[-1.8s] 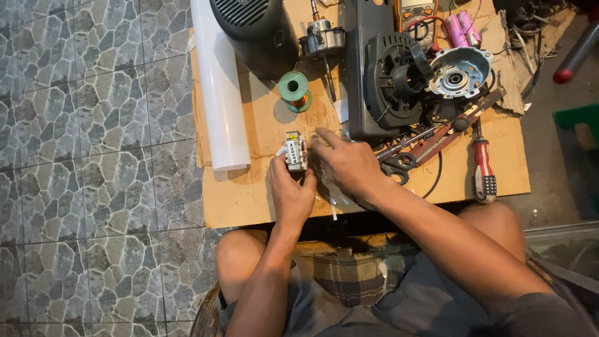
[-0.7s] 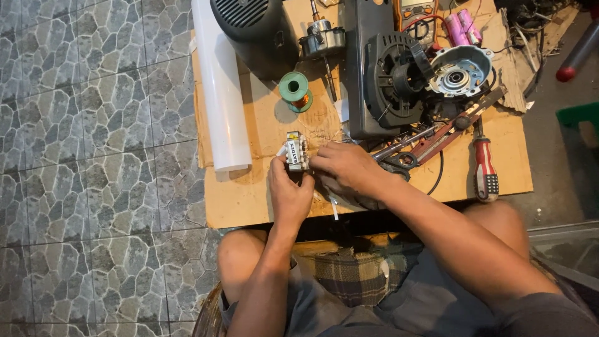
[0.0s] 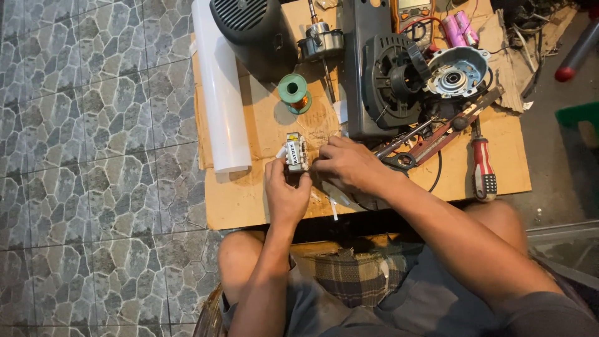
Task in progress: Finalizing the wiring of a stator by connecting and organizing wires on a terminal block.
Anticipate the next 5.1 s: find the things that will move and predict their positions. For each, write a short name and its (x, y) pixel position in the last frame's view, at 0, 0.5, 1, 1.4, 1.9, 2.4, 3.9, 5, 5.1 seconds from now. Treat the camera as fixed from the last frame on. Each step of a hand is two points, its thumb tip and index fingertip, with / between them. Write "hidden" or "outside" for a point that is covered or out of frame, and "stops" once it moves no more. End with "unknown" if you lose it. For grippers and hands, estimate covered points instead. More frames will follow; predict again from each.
left hand: (306, 177)/(291, 163) (309, 170)/(292, 164) (306, 172)/(292, 170) (306, 172)/(291, 169) (307, 172)/(292, 170) (306, 171)/(293, 166) (291, 162)/(290, 159) stops
right hand: (320, 173)/(323, 169) (317, 167)/(322, 167) (316, 153)/(324, 153) (314, 153)/(319, 151) (319, 153)/(309, 150) (315, 153)/(305, 149) (311, 152)/(307, 142) (321, 151)/(316, 148) (321, 152)/(315, 148)

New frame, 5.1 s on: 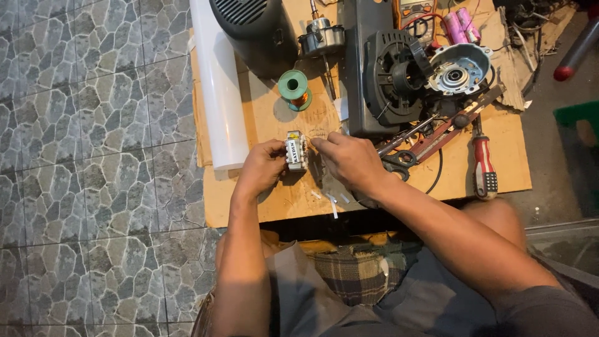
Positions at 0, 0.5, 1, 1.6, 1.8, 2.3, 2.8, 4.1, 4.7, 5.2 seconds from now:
left hand: (295, 161)/(295, 157) (286, 161)/(293, 160) (288, 158)/(294, 156) (284, 162)/(286, 160) (283, 163)/(286, 160) (282, 165)/(287, 158) (287, 163)/(290, 157) (282, 165)/(286, 160) stops
right hand: (324, 150)/(318, 145) (321, 148)/(317, 144) (318, 166)/(320, 163) (320, 168)/(324, 164) (318, 161)/(318, 165) (322, 159)/(322, 160) (273, 139)/(269, 143) (330, 166)/(328, 162) (319, 153)/(317, 152) (318, 158)/(318, 156)

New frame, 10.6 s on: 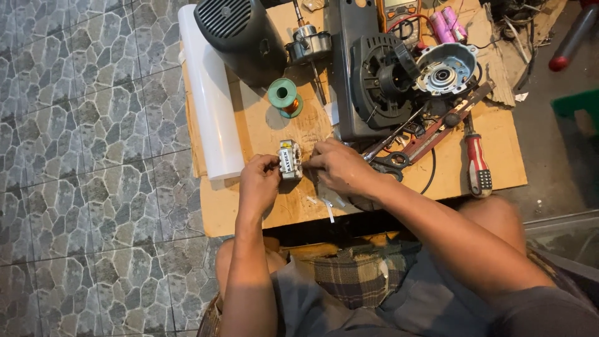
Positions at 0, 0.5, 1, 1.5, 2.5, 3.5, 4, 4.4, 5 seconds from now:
thin metal tool: (389, 139) (389, 139) (389, 139) (389, 139) (389, 139) (389, 139) (389, 139) (378, 169) (376, 184)
black-handled scissors: (385, 165) (385, 165) (385, 165) (385, 165) (385, 165) (385, 165) (368, 157) (399, 179) (399, 179)
right hand: (322, 173)/(316, 172) (318, 170)/(311, 168) (316, 166)/(312, 158) (308, 163)/(307, 157) (341, 243)/(336, 253) outside (369, 167)/(364, 156) (383, 172)/(393, 168) (404, 184)/(385, 181)

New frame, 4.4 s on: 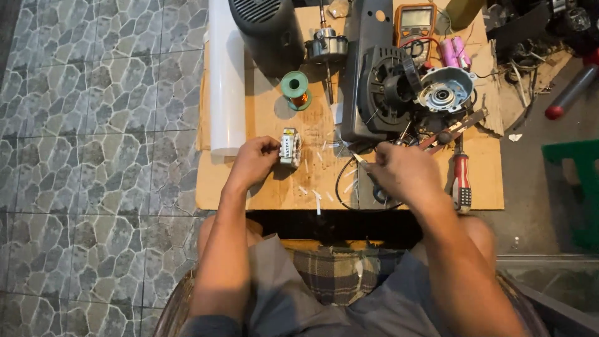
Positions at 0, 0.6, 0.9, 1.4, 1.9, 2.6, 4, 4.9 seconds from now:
thin metal tool: (367, 165) (361, 170) (324, 163) (315, 154) (312, 151) (312, 151) (301, 146) (302, 145)
right hand: (371, 171)/(381, 170) (387, 178)/(372, 176) (341, 172)/(336, 166) (325, 160)/(316, 153) (329, 162)/(317, 152) (327, 160)/(316, 152) (317, 153)/(314, 157) (319, 157)/(311, 148)

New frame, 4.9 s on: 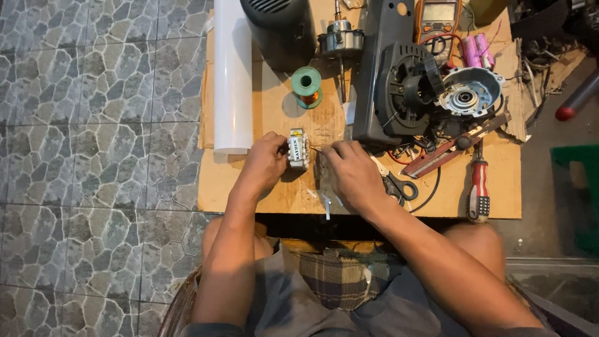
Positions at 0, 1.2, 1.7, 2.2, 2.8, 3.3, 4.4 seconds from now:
small stator with white label: (299, 149) (317, 155) (318, 155) (318, 155) (318, 154) (316, 155) (310, 153)
left hand: (284, 156)/(290, 150) (293, 156)/(302, 156) (299, 157)/(303, 155) (302, 163)/(305, 157) (300, 158)/(302, 157) (284, 161)/(283, 159) (295, 159)/(297, 153)
right hand: (333, 161)/(324, 151) (309, 179)/(317, 128) (310, 179)/(319, 129) (310, 179)/(319, 128) (307, 179)/(316, 130) (305, 178)/(315, 128) (345, 172)/(348, 168)

